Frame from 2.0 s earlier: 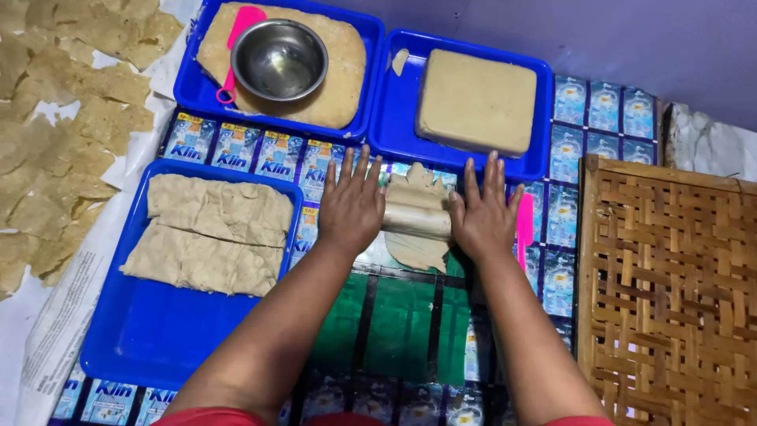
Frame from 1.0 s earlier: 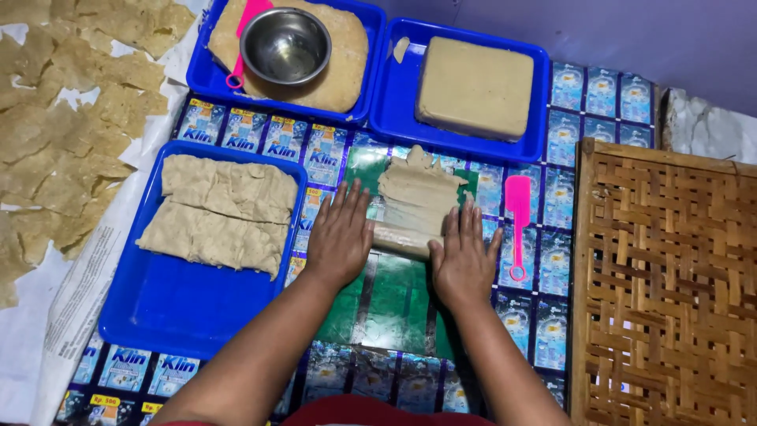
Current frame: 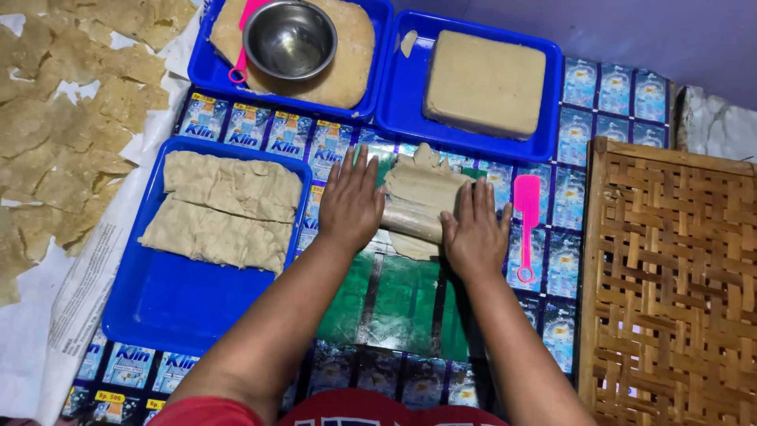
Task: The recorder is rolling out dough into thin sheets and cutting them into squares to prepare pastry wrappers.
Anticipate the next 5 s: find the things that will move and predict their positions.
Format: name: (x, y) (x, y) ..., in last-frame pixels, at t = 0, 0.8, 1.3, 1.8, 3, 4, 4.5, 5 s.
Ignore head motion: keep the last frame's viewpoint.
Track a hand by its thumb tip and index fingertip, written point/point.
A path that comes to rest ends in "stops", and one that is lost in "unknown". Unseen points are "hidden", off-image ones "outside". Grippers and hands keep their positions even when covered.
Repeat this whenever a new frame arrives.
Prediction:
wooden rolling pin: (409, 221) (400, 242) (420, 227) (409, 246) (412, 233) (408, 229) (392, 201) (356, 192)
pink spatula: (526, 224) (526, 224) (526, 224) (526, 224) (526, 224) (526, 224) (526, 215) (491, 262)
left hand: (384, 188)/(375, 159) (408, 208)/(417, 177) (398, 194)/(399, 174) (374, 234)/(372, 197) (378, 218)/(371, 182) (378, 221)/(372, 184) (364, 252)/(343, 224) (351, 258)/(361, 240)
right hand: (443, 214)/(468, 183) (407, 286)/(430, 246) (451, 252)/(458, 212) (445, 250)/(467, 220) (445, 238)/(474, 208) (441, 240)/(464, 207) (521, 229)/(535, 212) (487, 271)/(492, 270)

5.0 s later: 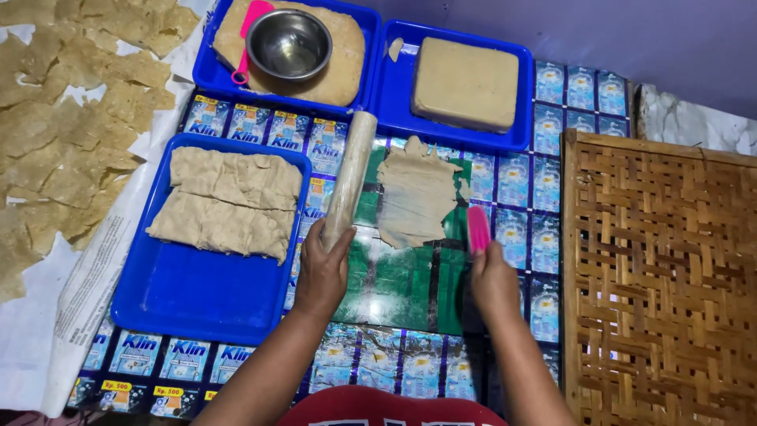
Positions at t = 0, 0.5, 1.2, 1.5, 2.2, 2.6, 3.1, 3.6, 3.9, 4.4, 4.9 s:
wooden rolling pin: (349, 183) (326, 193) stops
pink spatula: (480, 243) (441, 270) (441, 232) (460, 219) (479, 238) (466, 234) (425, 231) (402, 294) (384, 278) (384, 249) (409, 216)
right hand: (476, 255)/(481, 255) (439, 279)/(445, 284) (440, 234)/(445, 240) (456, 222)/(463, 227) (479, 240)/(483, 241) (460, 238)/(465, 239) (419, 234)/(423, 236) (400, 294)/(412, 284) (386, 273)/(397, 262) (389, 245)/(399, 238) (406, 207)/(417, 202)

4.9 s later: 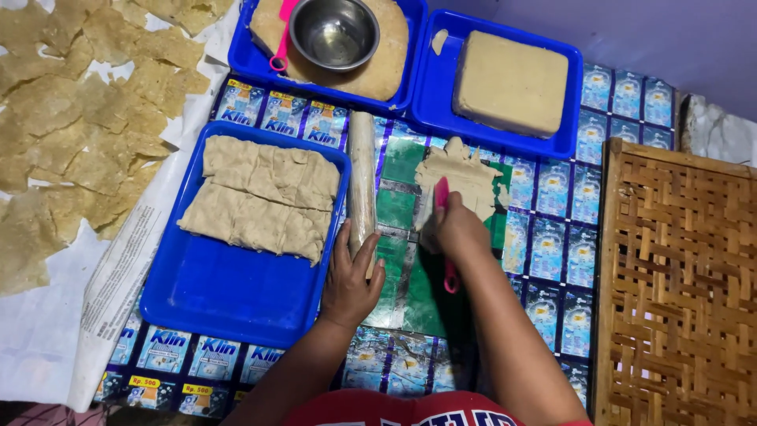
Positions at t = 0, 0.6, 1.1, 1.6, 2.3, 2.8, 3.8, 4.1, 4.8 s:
pink spatula: (445, 222) (548, 234) (533, 222) (495, 208) (510, 283) (537, 210) (483, 177) (519, 207) (480, 253)
left hand: (380, 259)/(381, 232) (380, 261)/(381, 234) (379, 259)/(381, 232) (378, 259)/(379, 232) (378, 258)/(378, 232) (376, 259)/(378, 232) (379, 263)/(383, 242) (386, 244)/(377, 226) (448, 206)/(451, 217)
right hand: (440, 212)/(449, 207) (526, 230)/(530, 229) (513, 220)/(514, 220) (473, 211)/(477, 210) (492, 277)/(483, 258) (520, 198)/(526, 200) (487, 195)/(485, 171) (516, 215)/(518, 216) (461, 254)/(460, 264)

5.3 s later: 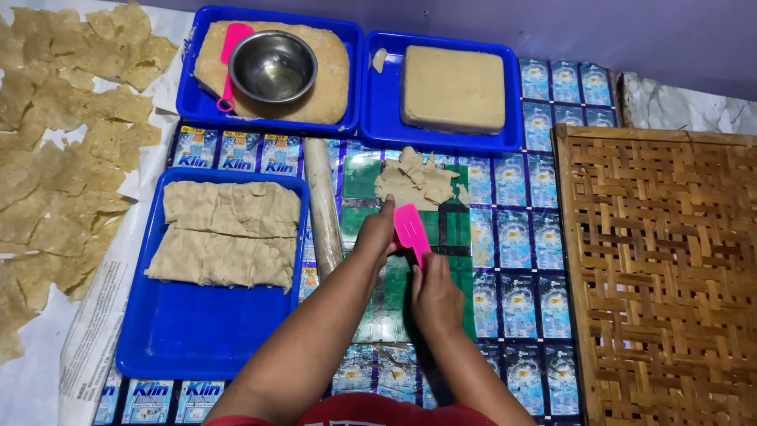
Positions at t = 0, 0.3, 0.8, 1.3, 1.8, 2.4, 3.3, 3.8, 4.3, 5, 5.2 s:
wooden rolling pin: (322, 213) (322, 213) (322, 213) (322, 213) (322, 213) (322, 213) (322, 213) (322, 213) (322, 213) (310, 192) (308, 190)
pink spatula: (420, 246) (452, 249) (484, 240) (484, 240) (484, 240) (484, 240) (484, 240) (484, 240) (484, 240) (426, 234) (399, 249)
small dough square: (395, 231) (405, 226) (458, 222) (564, 188) (605, 140) (596, 149) (573, 232) stops
woven bamboo tray: (662, 278) (662, 278) (662, 278) (662, 278) (662, 278) outside outside outside outside (644, 280) (644, 280)
left hand: (397, 199)/(399, 218) (405, 217)/(398, 214) (462, 212)/(461, 206) (552, 163)/(553, 161) (603, 113)/(620, 94) (603, 112)/(608, 99) (605, 170)/(595, 169) (601, 198)/(591, 199) (595, 214)/(593, 194) (331, 248)/(314, 213) (327, 252)/(318, 216)
right hand: (419, 269)/(427, 258) (445, 270)/(455, 261) (500, 223)/(463, 214) (614, 196)/(597, 191) (643, 155)/(620, 143) (620, 177)/(622, 175) (572, 322)/(592, 281) (561, 352)/(583, 314) (559, 355)/(579, 320) (429, 257)/(428, 234) (416, 275)/(403, 248)

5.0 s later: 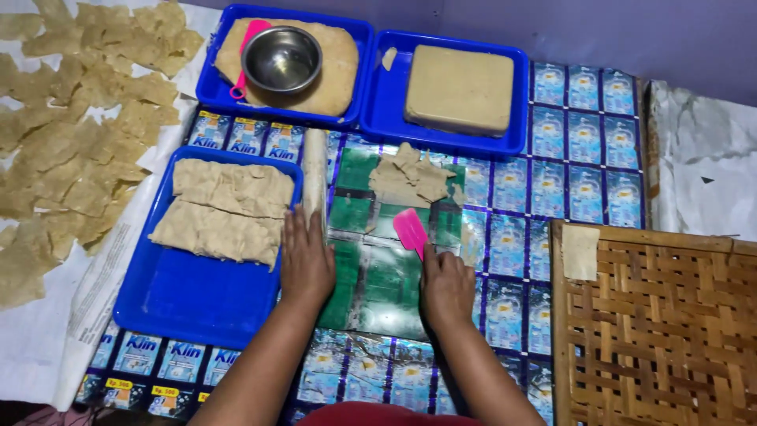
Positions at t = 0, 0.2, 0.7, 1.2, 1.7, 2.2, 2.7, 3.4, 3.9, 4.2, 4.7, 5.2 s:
wooden rolling pin: (313, 195) (311, 193) (310, 191) (318, 192) (349, 202) (410, 167) (407, 177) (413, 196) (406, 211) (399, 226) (401, 257) (402, 216)
pink spatula: (419, 245) (392, 258) (408, 206) (445, 207) (481, 228) (514, 266) stops
thin ragged dough sheet: (409, 179) (409, 179) (398, 169) (389, 167) (389, 167) (389, 167) (394, 162) (400, 177) (398, 190) (391, 200) (395, 229) (396, 206)
left hand: (331, 250)/(316, 215) (325, 253)/(319, 218) (324, 256)/(314, 220) (334, 237)/(308, 196) (332, 248)/(323, 207) (395, 183)/(399, 153) (378, 143)/(369, 155) (376, 149)/(372, 145) (375, 184)/(374, 163) (370, 213)/(366, 188) (369, 256)/(364, 227) (368, 180)/(365, 154)
right hand: (425, 268)/(426, 245) (410, 284)/(400, 256) (409, 222)/(411, 207) (440, 220)/(442, 207) (482, 251)/(485, 229) (438, 164)/(464, 161) (444, 165)/(456, 175) (450, 155)/(454, 122) (442, 195)/(445, 167) (432, 219)/(442, 189) (434, 259)/(456, 226) (437, 180)/(449, 148)

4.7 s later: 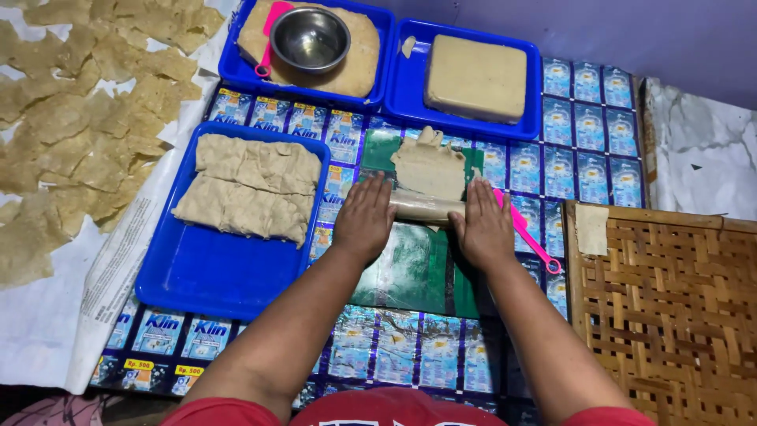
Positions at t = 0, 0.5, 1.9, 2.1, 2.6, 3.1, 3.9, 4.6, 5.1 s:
wooden rolling pin: (423, 209) (423, 175) (416, 199) (422, 206) (406, 190) (413, 219) (418, 261) stops
pink spatula: (524, 232) (524, 232) (524, 232) (524, 232) (524, 232) (524, 232) (517, 203) (456, 145) (443, 149)
thin ragged dough sheet: (428, 173) (425, 157) (430, 161) (431, 160) (417, 158) (427, 163) (424, 172) stops
left hand: (395, 208)/(388, 182) (392, 138)/(388, 115) (418, 174)/(409, 154) (413, 182)/(401, 164) (388, 142)/(379, 124) (398, 218)/(386, 189) (394, 267)/(390, 233) stops
right hand: (451, 215)/(471, 185) (454, 141)/(465, 113) (445, 226)/(443, 194) (455, 218)/(446, 187) (426, 167)/(434, 139) (471, 213)/(468, 195) (514, 216)/(518, 209) (453, 141)/(453, 153) (454, 156)/(456, 157)

